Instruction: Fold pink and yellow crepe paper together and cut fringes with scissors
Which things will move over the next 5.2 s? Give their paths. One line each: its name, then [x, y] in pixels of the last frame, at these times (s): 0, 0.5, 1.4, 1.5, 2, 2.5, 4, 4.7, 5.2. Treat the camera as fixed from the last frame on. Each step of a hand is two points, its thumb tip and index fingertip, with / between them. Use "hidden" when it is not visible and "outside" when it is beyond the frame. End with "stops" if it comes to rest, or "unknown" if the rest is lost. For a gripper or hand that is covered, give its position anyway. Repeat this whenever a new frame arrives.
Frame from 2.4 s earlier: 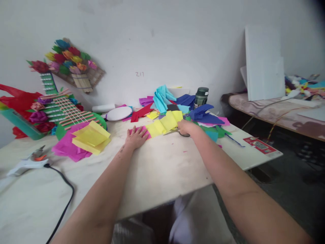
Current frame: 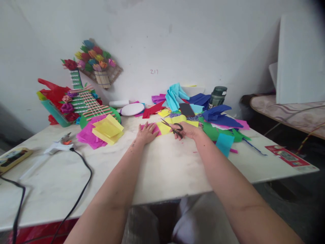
black-handled scissors: [172, 127] [171, 130] [169, 131] [169, 130] [171, 130] [172, 131] [171, 132] [174, 133] [174, 134]
right hand: [170, 125]/[171, 132] [168, 126]/[170, 134] [166, 127]/[168, 136] [166, 127]/[169, 135] [168, 126]/[170, 135] [169, 128]/[172, 136] [167, 130]/[171, 138] [170, 132]/[175, 138] [168, 138]/[177, 140]

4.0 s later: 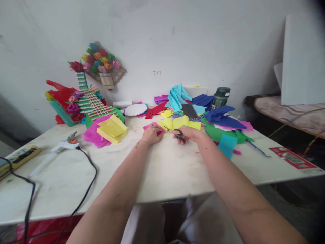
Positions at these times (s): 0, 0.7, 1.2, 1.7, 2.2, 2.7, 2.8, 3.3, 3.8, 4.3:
right hand: [170, 130]/[174, 138] [173, 132]/[177, 139] [171, 138]/[180, 140] [172, 141]/[177, 141] [168, 137]/[176, 139] [167, 132]/[172, 138] [166, 132]/[172, 138] [164, 136]/[173, 140] [163, 135]/[172, 139] [164, 133]/[172, 138]

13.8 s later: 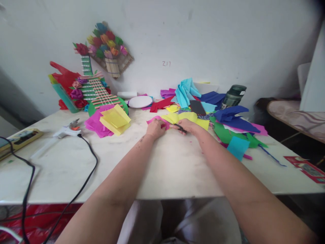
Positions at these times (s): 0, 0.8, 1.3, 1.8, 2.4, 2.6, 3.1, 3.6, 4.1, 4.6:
right hand: [169, 128]/[178, 128] [167, 126]/[176, 128] [167, 126]/[177, 128] [167, 127]/[177, 128] [167, 127]/[176, 129] [167, 126]/[176, 129] [165, 128]/[175, 131] [168, 128]/[173, 123] [168, 122]/[176, 127] [168, 121]/[175, 126]

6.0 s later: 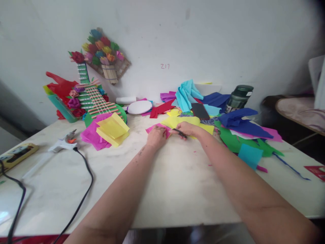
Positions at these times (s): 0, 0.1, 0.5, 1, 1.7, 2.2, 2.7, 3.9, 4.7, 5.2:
left hand: [165, 132]/[167, 133] [165, 132]/[167, 133] [165, 134]/[167, 135] [165, 134]/[167, 134] [163, 130]/[165, 129] [159, 128]/[154, 122] [162, 127]/[155, 125] [162, 120]/[162, 119] stops
right hand: [168, 133]/[178, 135] [168, 135]/[178, 137] [171, 135]/[176, 133] [171, 135]/[175, 131] [171, 135]/[176, 133] [174, 134]/[176, 133] [174, 134]/[176, 132] [174, 126]/[180, 129] [175, 126]/[181, 128] [175, 126]/[183, 127]

